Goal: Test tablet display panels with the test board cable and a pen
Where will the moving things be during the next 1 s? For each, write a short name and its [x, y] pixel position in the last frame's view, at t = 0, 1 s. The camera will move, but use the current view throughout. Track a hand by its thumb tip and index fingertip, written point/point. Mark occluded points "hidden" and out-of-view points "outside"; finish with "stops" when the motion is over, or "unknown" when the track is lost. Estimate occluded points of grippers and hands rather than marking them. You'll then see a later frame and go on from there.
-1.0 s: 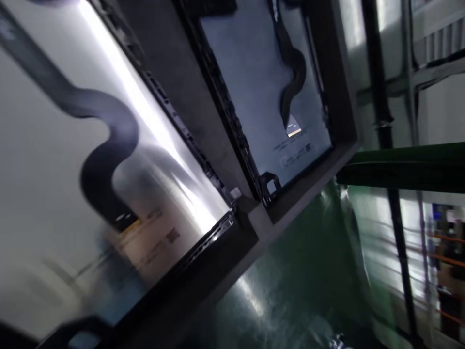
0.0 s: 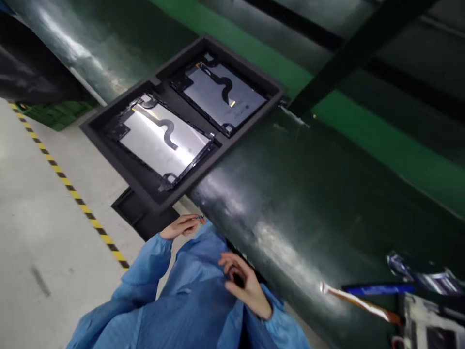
right hand: [223, 274]/[220, 255] [237, 278]/[230, 266]

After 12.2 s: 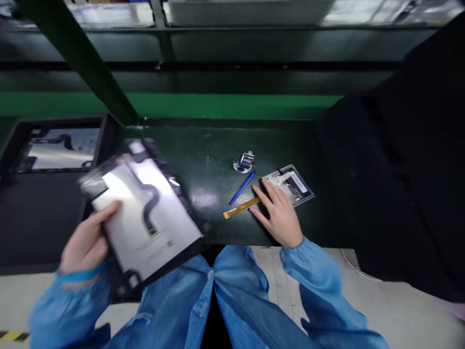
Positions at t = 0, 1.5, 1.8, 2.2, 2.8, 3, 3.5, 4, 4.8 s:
tablet display panel: hidden [166, 209] [181, 202] [191, 184] [182, 186] [182, 186] [182, 186] [182, 186] [200, 189]
blue pen: [243, 187] [211, 207] [224, 189] [292, 230] [234, 222] [219, 219] [220, 220] [272, 209] [250, 212]
test board with orange ribbon cable: [288, 187] [288, 187] [288, 187] [288, 187] [288, 187] [288, 187] [288, 187] [290, 188] [273, 197]
right hand: [253, 207]/[254, 187] [202, 201]/[192, 203] [218, 189]/[204, 185] [285, 210]/[268, 189] [194, 207]/[206, 213] [188, 208]/[199, 218] [195, 205]/[203, 213] [256, 211]/[254, 202] [224, 198]/[224, 205]

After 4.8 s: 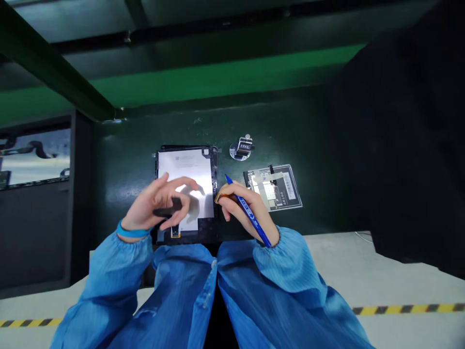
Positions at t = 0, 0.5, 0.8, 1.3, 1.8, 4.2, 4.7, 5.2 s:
tablet display panel: [187, 192] [185, 190] [185, 190] [184, 190] [183, 190] [205, 202] [211, 204] [214, 207]
blue pen: [248, 210] [243, 216] [241, 218] [239, 218] [233, 218] [298, 167] [313, 262] [367, 267]
test board with orange ribbon cable: [274, 188] [268, 189] [267, 189] [265, 189] [263, 190] [268, 191] stops
clear protective film: hidden hidden hidden hidden hidden hidden [207, 210] [235, 259]
left hand: [169, 169]/[189, 198] [198, 202]/[198, 210] [203, 202]/[203, 209] [203, 203]/[206, 210] [187, 202]/[190, 199] [165, 223]/[171, 222] [165, 230]/[175, 228] [161, 235]/[176, 214]
right hand: [217, 199]/[218, 205] [213, 200]/[214, 213] [212, 202]/[215, 214] [212, 203]/[213, 212] [212, 201]/[207, 204] [271, 141]/[267, 130] [242, 266]/[265, 262] [260, 284]/[316, 296]

